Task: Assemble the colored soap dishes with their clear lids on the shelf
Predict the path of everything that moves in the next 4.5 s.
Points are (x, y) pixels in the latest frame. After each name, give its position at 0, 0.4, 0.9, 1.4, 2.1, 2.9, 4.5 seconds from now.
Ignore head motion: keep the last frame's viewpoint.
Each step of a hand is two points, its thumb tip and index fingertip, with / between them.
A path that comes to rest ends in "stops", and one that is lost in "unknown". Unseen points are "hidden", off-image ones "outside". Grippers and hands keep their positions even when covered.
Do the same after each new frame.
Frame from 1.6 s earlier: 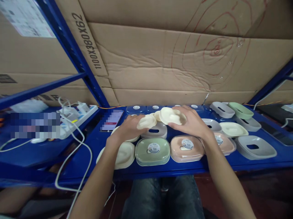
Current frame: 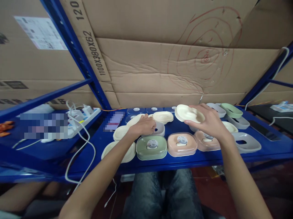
cream soap dish base: (189, 114) (185, 115) (184, 114) (186, 115) (179, 117) (164, 123) (164, 122)
gray slotted soap tray: (158, 128) (158, 128) (159, 128) (159, 129) (158, 113) (159, 111) (163, 111)
left hand: (151, 130)/(153, 133) (154, 127)/(153, 131) (165, 132)/(162, 124) (165, 133)/(164, 126) (161, 104)/(161, 102) (162, 104)/(165, 103) (163, 111)/(162, 107)
right hand: (184, 121)/(187, 108) (181, 122)/(183, 109) (179, 121)/(182, 108) (182, 122)/(185, 109) (175, 125)/(178, 110) (154, 130)/(165, 97) (170, 109)/(174, 106)

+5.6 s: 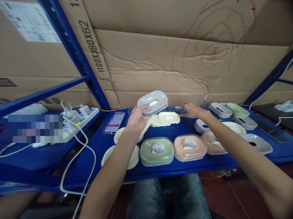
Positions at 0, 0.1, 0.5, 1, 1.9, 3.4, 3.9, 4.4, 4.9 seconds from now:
gray slotted soap tray: (152, 103) (153, 103) (155, 104) (161, 109) (167, 118) (172, 114) (187, 124) (183, 128) (183, 128)
clear lid with sticker: (178, 109) (178, 109) (180, 110) (185, 95) (170, 115) (173, 112) (187, 121) (184, 125) (184, 125)
left hand: (151, 105)/(147, 97) (151, 105)/(147, 97) (149, 101)/(151, 98) (149, 100)/(157, 99) (169, 108)/(169, 108) (171, 109)/(169, 106) (174, 115)/(169, 121) (174, 120)/(171, 124) (171, 117)/(169, 124)
right hand: (179, 116)/(176, 108) (181, 117)/(176, 108) (177, 117)/(176, 109) (179, 102)/(182, 88) (168, 128)/(163, 106) (176, 106)/(174, 107) (184, 115)/(185, 116) (182, 119)/(183, 116) (190, 118)/(187, 112)

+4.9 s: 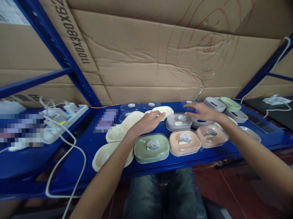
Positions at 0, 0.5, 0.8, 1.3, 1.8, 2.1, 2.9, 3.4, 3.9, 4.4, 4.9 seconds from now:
gray slotted soap tray: (200, 122) (199, 119) (198, 117) (161, 107) (136, 95) (139, 96) (150, 99) (151, 102) (151, 102) (154, 104) (154, 110)
cream soap dish base: (163, 111) (163, 111) (163, 111) (163, 111) (163, 111) (160, 111) (151, 111) (153, 113) hidden hidden hidden
clear lid with sticker: (189, 104) (189, 104) (189, 104) (189, 104) (189, 104) (189, 104) (189, 104) (189, 104) (186, 106) (186, 92) (161, 107)
left hand: (166, 112)/(164, 120) (167, 116)/(165, 119) (165, 113)/(164, 119) (163, 103)/(164, 103) (141, 97)/(136, 94) (143, 98)/(140, 94) (151, 100)/(150, 96) (153, 101)/(150, 96) (150, 101)/(152, 97) (149, 98)/(155, 98) (150, 99)/(160, 100)
right hand: (185, 113)/(182, 108) (193, 123)/(197, 113) (194, 119)/(196, 110) (157, 115)/(159, 95) (167, 108)/(168, 107) (170, 107)/(170, 106) (163, 91)/(165, 94) (172, 91)/(173, 96) (183, 111)/(185, 103) (181, 98)/(185, 87) (161, 118)/(159, 98)

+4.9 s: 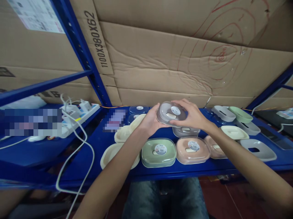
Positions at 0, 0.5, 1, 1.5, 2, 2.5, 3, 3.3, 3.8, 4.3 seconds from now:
gray slotted soap tray: (171, 115) (172, 116) (180, 118) (186, 111) (188, 116) (212, 116) (215, 122) (218, 126) (217, 127) (218, 129)
clear lid with sticker: (173, 112) (172, 112) (174, 114) (176, 107) (176, 113) (207, 114) (209, 119) (210, 122) (208, 124) (207, 125)
left hand: (160, 103)/(170, 105) (170, 107)/(170, 108) (171, 109)/(172, 109) (170, 105)/(170, 105) (176, 109)/(175, 109) (167, 102)/(167, 107) (168, 105)/(168, 108) (168, 105)/(168, 108) stops
right hand: (170, 123)/(169, 103) (168, 126)/(168, 102) (171, 130)/(169, 104) (180, 106)/(178, 105) (175, 127)/(170, 106) (209, 124)/(205, 111) unknown

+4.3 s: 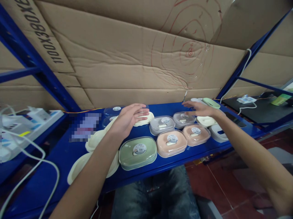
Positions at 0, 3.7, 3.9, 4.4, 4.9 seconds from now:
gray slotted soap tray: (219, 133) (201, 101) (161, 112) (153, 112) (153, 112)
cream soap dish base: (206, 120) (181, 101) (144, 114) (139, 116) (155, 124)
left hand: (144, 105)/(146, 107) (148, 104)/(148, 106) (147, 102)/(152, 106) (149, 103)/(154, 107) (154, 114)/(153, 108)
right hand: (186, 114)/(181, 106) (201, 99)/(202, 98) (171, 104)/(169, 103) (164, 104)/(164, 103) (163, 104)/(164, 105)

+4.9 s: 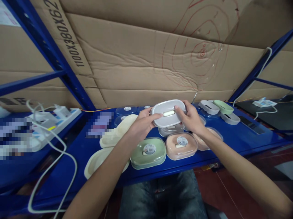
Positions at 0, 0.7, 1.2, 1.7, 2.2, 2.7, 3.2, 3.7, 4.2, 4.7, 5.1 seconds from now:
gray slotted soap tray: (168, 113) (141, 98) (133, 97) (133, 96) (158, 111) (158, 113) (158, 113) (158, 113) (158, 109) (165, 103) (181, 109)
cream soap dish base: (168, 125) (143, 110) (135, 109) (136, 109) hidden hidden hidden hidden hidden hidden hidden
clear lid with sticker: (146, 108) (146, 109) (146, 109) (151, 108) (159, 108) (159, 110) (159, 110) (157, 111) (158, 108) (164, 101) (180, 107)
left hand: (165, 115)/(164, 109) (134, 98)/(135, 91) (124, 96)/(126, 91) (123, 95)/(126, 89) (147, 103)/(155, 102) (150, 103)/(154, 104) (151, 104)/(152, 104) (155, 101)/(155, 104) (160, 106)/(154, 104) (156, 102)/(153, 104) (155, 104)/(154, 106)
right hand: (174, 106)/(175, 106) (164, 112)/(164, 112) (136, 111)/(142, 106) unknown

